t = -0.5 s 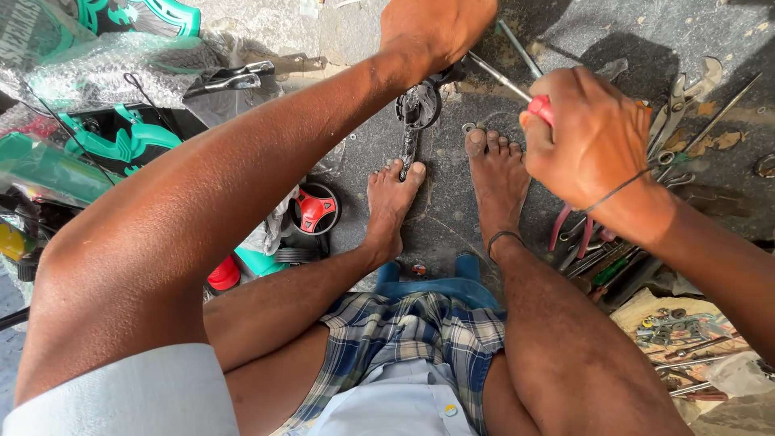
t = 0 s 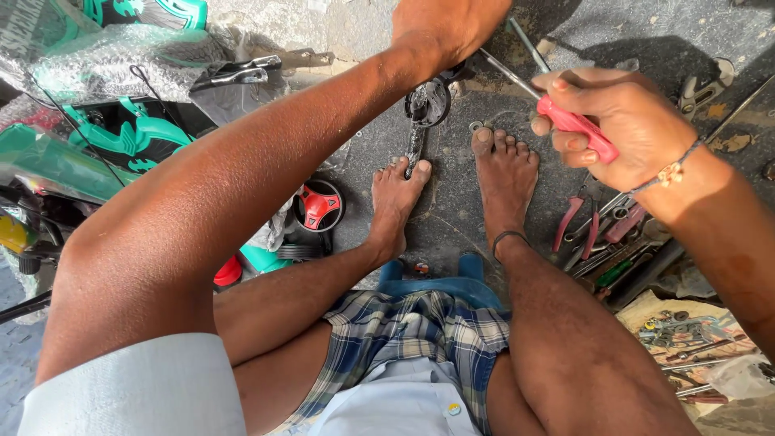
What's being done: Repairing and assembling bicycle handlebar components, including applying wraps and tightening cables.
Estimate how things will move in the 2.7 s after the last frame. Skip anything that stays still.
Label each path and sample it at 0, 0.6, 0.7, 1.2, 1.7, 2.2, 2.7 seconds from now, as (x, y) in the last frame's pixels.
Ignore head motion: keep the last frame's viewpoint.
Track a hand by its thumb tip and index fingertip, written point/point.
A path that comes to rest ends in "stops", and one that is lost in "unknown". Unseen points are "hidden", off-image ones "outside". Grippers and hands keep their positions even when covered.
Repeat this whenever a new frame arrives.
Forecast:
red-handled screwdriver: (549, 107) (536, 115) (545, 103) (583, 126) (595, 127) (601, 120) (602, 129)
plastic-wrapped black bicycle handlebar: (427, 93) (450, 74) (460, 67) (453, 74) (461, 77) (474, 78) (473, 78)
left hand: outside/(472, 14) (459, 118)/(466, 59) (476, 127)/(472, 52) (502, 133)/(487, 99) (514, 133)/(498, 99) (518, 141)/(511, 94) (517, 142)/(510, 96)
right hand: (541, 105)/(544, 87) (539, 140)/(543, 124) (546, 133)/(549, 111) (581, 138)/(589, 124) (601, 132)/(603, 133) (607, 124)/(603, 123) (610, 120)/(603, 138)

